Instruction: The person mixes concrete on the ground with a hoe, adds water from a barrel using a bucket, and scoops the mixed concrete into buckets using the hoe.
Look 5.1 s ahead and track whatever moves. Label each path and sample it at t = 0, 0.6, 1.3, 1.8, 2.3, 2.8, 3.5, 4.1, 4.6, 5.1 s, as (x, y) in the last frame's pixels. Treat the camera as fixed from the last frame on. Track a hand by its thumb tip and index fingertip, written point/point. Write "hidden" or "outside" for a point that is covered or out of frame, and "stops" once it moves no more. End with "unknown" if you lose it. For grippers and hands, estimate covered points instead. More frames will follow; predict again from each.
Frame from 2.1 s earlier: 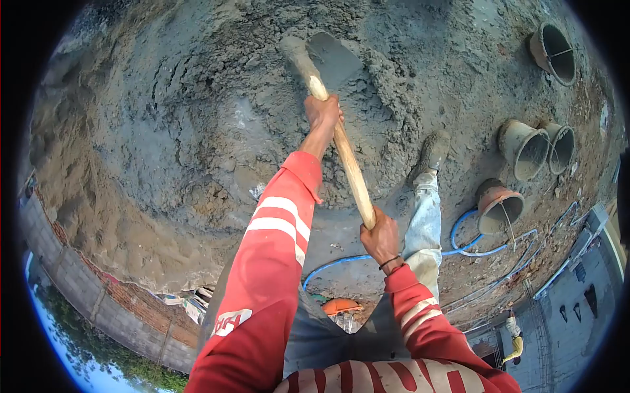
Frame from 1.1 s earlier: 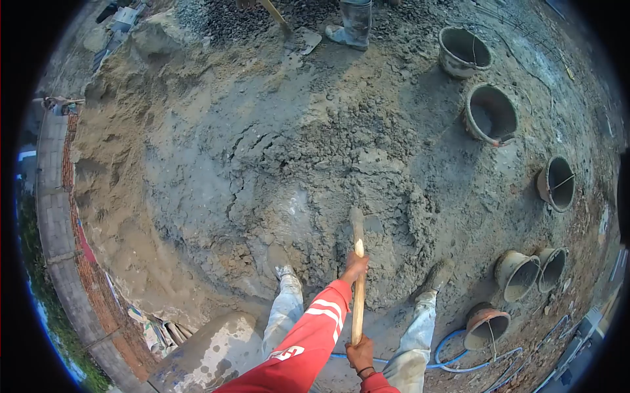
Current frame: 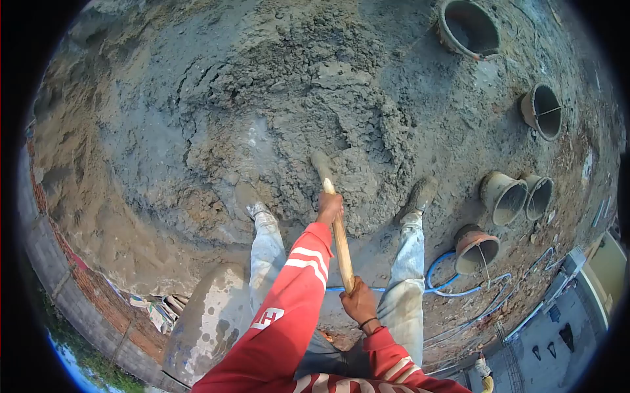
wooden-handled hoe: (332, 201) (310, 196) (348, 157) (477, 181) (495, 187) (469, 259) (439, 307) (414, 301) stops
left hand: (337, 188)/(337, 191) (319, 175)/(317, 177) (377, 143)/(377, 150) (371, 239)/(370, 241) (431, 313)/(427, 309) (309, 376)/(307, 366) (321, 382)/(318, 379) (321, 382)/(317, 380) outside outside
right hand: (344, 283)/(352, 275) (391, 291)/(396, 277) (419, 282)/(424, 277) (492, 250)/(496, 245) (499, 226)/(497, 231) (472, 286)/(473, 290) (450, 329)/(447, 324) (439, 339)/(436, 331) (316, 352)/(313, 344) (186, 383)/(177, 376)

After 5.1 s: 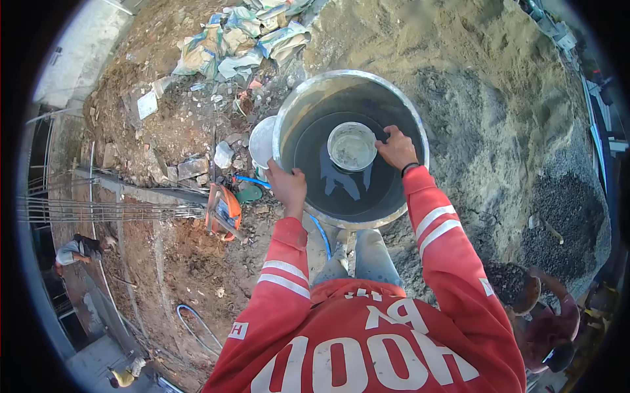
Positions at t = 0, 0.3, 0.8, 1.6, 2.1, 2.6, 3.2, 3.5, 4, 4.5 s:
white plastic pail with red label: (351, 146) (359, 154) (344, 143) (355, 184) (343, 163) (417, 198) (414, 322) (431, 306) (400, 319) (416, 296)
left hand: (293, 168)/(272, 157) (287, 171)/(269, 159) (285, 176)/(270, 165) (285, 170)/(271, 164) (296, 169)/(280, 161) (305, 164)/(293, 159) (292, 274)/(291, 272) (349, 301)/(347, 294) (337, 309)/(336, 304) (412, 294)/(409, 290)
right hand: (378, 140)/(390, 127) (366, 151)/(370, 145) (348, 143)/(334, 130) (359, 170)/(354, 157) (367, 154)/(372, 151) (472, 286)/(503, 267) (442, 328)/(447, 327) (457, 316)/(461, 313) (432, 323)/(433, 322) (449, 300)/(450, 300)

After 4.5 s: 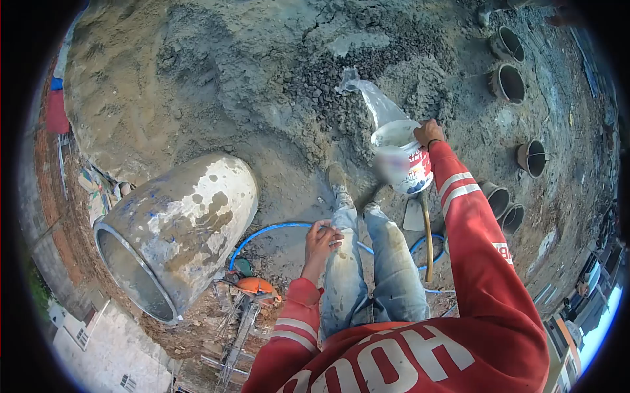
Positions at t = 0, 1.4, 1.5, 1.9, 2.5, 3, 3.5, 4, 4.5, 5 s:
wooden-handled hoe: (427, 228) (390, 157) (361, 128) (312, 95) (388, 109) (383, 82) (421, 45) (400, 106) (442, 47) (424, 96)
white plastic pail with red label: (403, 156) (288, 195) stops
left hand: (334, 224)/(332, 220) (336, 158)/(337, 161) (341, 118)/(341, 119) (305, 77)/(304, 78) (403, 93)/(394, 94) (385, 69)/(384, 72) (436, 35)/(431, 35) (409, 102)/(400, 102) (448, 40)/(443, 40) (427, 92)/(421, 92)
right hand: (418, 128)/(423, 121) (422, 206)/(425, 199) (400, 184)/(404, 173) (362, 125)/(364, 118) (449, 151)/(450, 146) (421, 124)/(422, 122) (443, 106)/(445, 104) (422, 167)/(424, 165) (448, 81)/(447, 81) (432, 129)/(432, 130)

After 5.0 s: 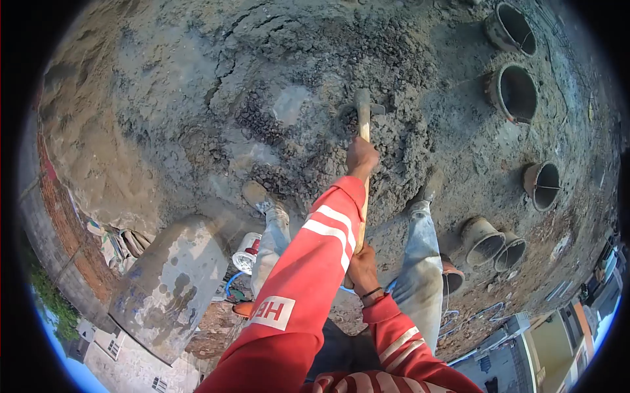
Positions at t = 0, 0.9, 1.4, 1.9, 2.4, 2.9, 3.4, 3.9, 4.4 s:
wooden-handled hoe: (363, 157) (266, 161) (356, 218) (366, 163) (366, 90) (342, 191) (367, 255) (281, 191) (303, 200)
left hand: (370, 148)/(362, 147) (267, 142)/(267, 145) (369, 207)/(365, 210) (373, 157)/(369, 159) (368, 74)/(365, 78) (351, 175)/(348, 177) (364, 236)/(363, 239) (281, 164)/(281, 166) (292, 179)/(293, 180)
right hand: (342, 245)/(344, 244) (311, 221)/(315, 211) (446, 272)/(446, 261) (392, 267)/(395, 260) (369, 173)/(373, 168) (355, 284)/(362, 281) (458, 284)/(459, 278) (344, 270)/(346, 259) (375, 249)/(376, 239)

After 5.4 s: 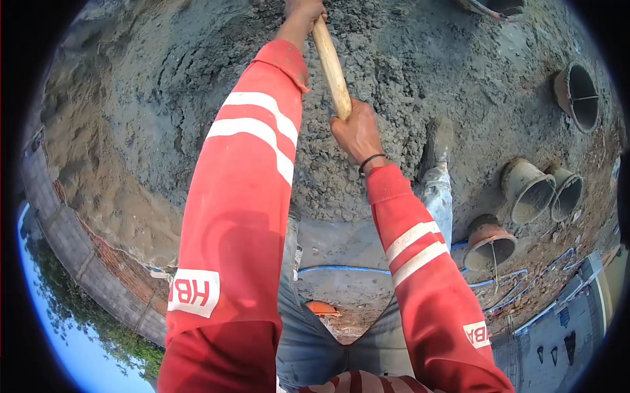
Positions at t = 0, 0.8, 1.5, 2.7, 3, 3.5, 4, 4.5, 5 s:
wooden-handled hoe: (321, 34) (289, 225) (315, 189) (390, 112) (338, 215) (317, 241) (267, 191) (301, 201) (283, 73)
left hand: outside (306, 196)/(306, 200) (323, 169)/(323, 173) (406, 92)/(390, 87) (356, 173)/(354, 176) (313, 230)/(314, 232) (268, 168)/(269, 171) (308, 180)/(307, 183) (288, 43)/(287, 48)
right hand: (336, 125)/(341, 117) (345, 348)/(357, 333) (366, 297)/(369, 286) (355, 247)/(360, 252) (310, 297)/(310, 300) (432, 285)/(431, 273) (327, 268)/(328, 254) (362, 279)/(364, 266) (330, 191)/(337, 180)

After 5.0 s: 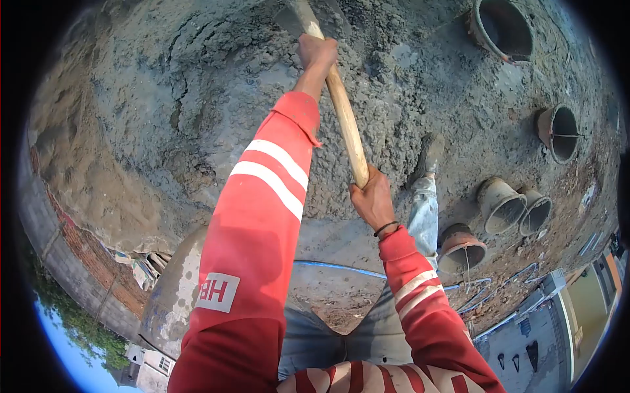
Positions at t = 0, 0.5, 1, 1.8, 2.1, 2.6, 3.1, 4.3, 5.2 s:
wooden-handled hoe: (328, 69) (329, 213) (285, 86) (359, 177) (547, 120) (531, 53) (447, 113) (340, 225) (337, 80)
cement-crusted bucket: (558, 134) (558, 134) (558, 134) (558, 134) (558, 134) (558, 134) (560, 132) (459, 80) (459, 80)
cement-crusted bucket: (501, 205) (501, 205) (501, 205) (501, 205) (501, 205) (501, 205) (501, 205) (517, 206) (496, 158)
left hand: (333, 41)/(330, 45) (337, 189)/(334, 190) (286, 59)/(271, 59) (347, 140)/(347, 145) (482, 60)/(477, 62) (537, 43)/(532, 40) (449, 68)/(449, 71) (343, 188)/(339, 194) (347, 73)/(341, 75)
right hand: (355, 186)/(360, 177) (372, 316)/(380, 307) (337, 193)/(344, 179) (426, 295)/(435, 303) (577, 320)/(576, 300) (507, 151)/(511, 147) (583, 131)/(575, 128) (529, 215)/(524, 216) (333, 184)/(337, 181)

